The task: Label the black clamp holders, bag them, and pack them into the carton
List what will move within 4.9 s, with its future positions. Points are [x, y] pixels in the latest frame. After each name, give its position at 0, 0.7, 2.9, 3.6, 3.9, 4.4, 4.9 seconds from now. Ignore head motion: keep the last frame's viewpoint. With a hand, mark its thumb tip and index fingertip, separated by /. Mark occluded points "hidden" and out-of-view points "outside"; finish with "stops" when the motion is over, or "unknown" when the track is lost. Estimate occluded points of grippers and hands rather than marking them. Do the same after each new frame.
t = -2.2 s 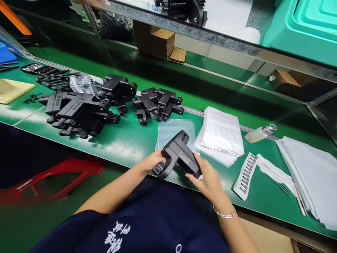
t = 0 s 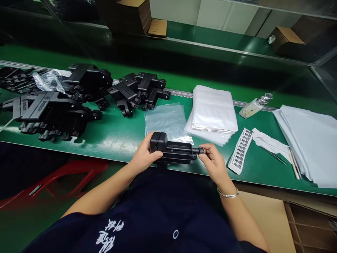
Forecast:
black clamp holder: [173, 150] [173, 151] [166, 132] [169, 138] [168, 141] [168, 140] [171, 143]
left hand: [164, 151]/[162, 136] [165, 145]/[163, 135] [156, 118]/[155, 114] [158, 131]/[157, 120] [160, 135]/[157, 122] [157, 126]/[159, 124] [160, 135]/[159, 123]
right hand: [199, 154]/[198, 149] [202, 148]/[198, 146] [234, 144]/[223, 140] [197, 143]/[199, 136] [204, 136]/[197, 146] [195, 141]/[193, 135] [203, 141]/[198, 140]

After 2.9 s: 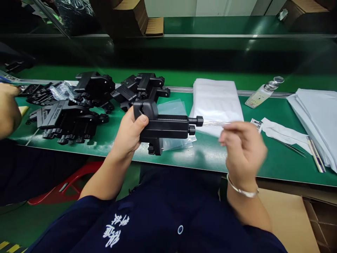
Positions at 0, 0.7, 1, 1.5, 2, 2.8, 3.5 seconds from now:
black clamp holder: [161, 128] [165, 134] [165, 137] [165, 136] [167, 138] [170, 141] [174, 137]
left hand: [147, 115]/[149, 111] [152, 128]/[153, 118] [154, 132]/[154, 119] [151, 123]/[156, 121] [154, 132]/[155, 120] [158, 132]/[158, 123] [158, 126]/[162, 121]
right hand: [229, 134]/[219, 131] [195, 137]/[196, 130] [201, 130]/[196, 140] [192, 135]/[191, 129] [200, 134]/[196, 134] [204, 138]/[200, 138] [193, 139]/[192, 137]

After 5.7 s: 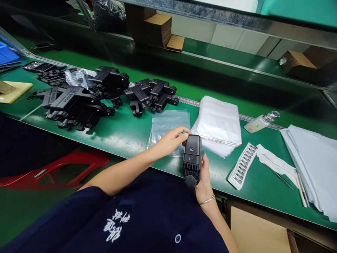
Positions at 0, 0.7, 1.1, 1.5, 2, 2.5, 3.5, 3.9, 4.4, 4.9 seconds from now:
black clamp holder: [193, 159] [182, 149] [165, 151] [167, 145] [166, 142] [166, 142] [166, 142] [169, 146] [170, 149] [170, 149]
strip of barcode labels: [243, 166] [243, 166] [243, 166] [245, 158] [240, 166] [233, 164] [238, 162] stops
small barcode label: hidden hidden hidden hidden [236, 179] [234, 177] [245, 176] [189, 154] [176, 151] [176, 151]
left hand: [188, 137]/[192, 136] [167, 137]/[174, 143] [170, 135]/[174, 142] [166, 131]/[168, 130] [203, 155]/[203, 152] [235, 176]/[234, 174] [212, 168]/[219, 158] [163, 139]/[170, 134] [168, 146]/[175, 139] [168, 146]/[175, 139]

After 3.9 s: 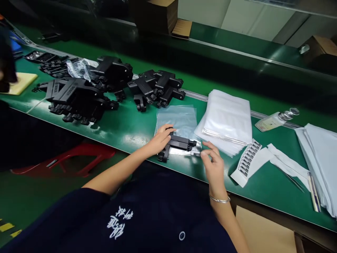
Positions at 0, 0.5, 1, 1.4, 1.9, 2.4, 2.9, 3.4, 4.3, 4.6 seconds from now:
black clamp holder: [175, 143] [177, 146] [176, 147] [176, 146] [178, 148] [179, 148] [205, 152] [214, 152] [206, 153] [216, 177]
small barcode label: [196, 153] [182, 149] [182, 149] [181, 149] [180, 150] [181, 150] hidden hidden hidden hidden
clear plastic bag: [176, 124] [176, 124] [176, 124] [176, 124] [176, 124] [176, 124] [175, 127] [175, 134] [177, 129] [178, 131]
left hand: [169, 136]/[176, 131] [174, 143]/[181, 136] [174, 143]/[181, 136] [174, 145]/[180, 138] [175, 156]/[182, 153] [169, 130]/[175, 126] [183, 156]/[188, 147] [187, 173]/[194, 158] [173, 153]/[175, 152] [171, 154]/[173, 154]
right hand: [203, 152]/[201, 157] [186, 146]/[186, 152] [185, 146]/[185, 151] [184, 146]/[184, 152] [190, 153]/[189, 141] [192, 155]/[189, 146] [217, 162]/[217, 150] [222, 163]/[217, 152] [214, 166]/[214, 154] [217, 166]/[213, 157]

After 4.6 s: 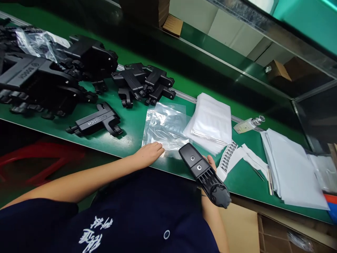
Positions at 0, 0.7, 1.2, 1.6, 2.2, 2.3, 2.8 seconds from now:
black clamp holder: [203, 174] [194, 165] [188, 159] [181, 146] [177, 161] [171, 162] [162, 158]
clear plastic bag: [166, 130] [166, 129] [166, 139] [178, 143] [185, 169] [180, 167] [167, 154]
left hand: [159, 154]/[161, 154] [171, 148]/[172, 151] [180, 157]/[186, 151] [215, 171]/[223, 170] [193, 168]/[206, 160] [177, 159]/[189, 151] [159, 159]/[169, 140]

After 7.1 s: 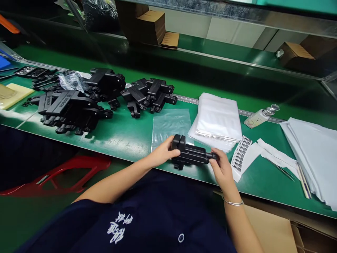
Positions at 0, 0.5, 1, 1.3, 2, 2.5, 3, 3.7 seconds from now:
black clamp holder: [190, 153] [193, 157] [182, 160] [176, 151] [172, 146] [179, 145] [182, 145] [182, 147]
left hand: [182, 152]/[182, 140] [182, 163]/[186, 144] [172, 176]/[175, 150] [165, 148]/[165, 135] [155, 133]/[163, 132] [167, 135]/[170, 130] [172, 131]/[176, 130] [172, 129]/[176, 132]
right hand: [210, 159]/[210, 150] [214, 165]/[216, 155] [204, 154]/[198, 153] [199, 155]/[197, 152] [191, 153]/[192, 151] [200, 147]/[196, 149] [202, 150]/[200, 147] [208, 152]/[205, 147]

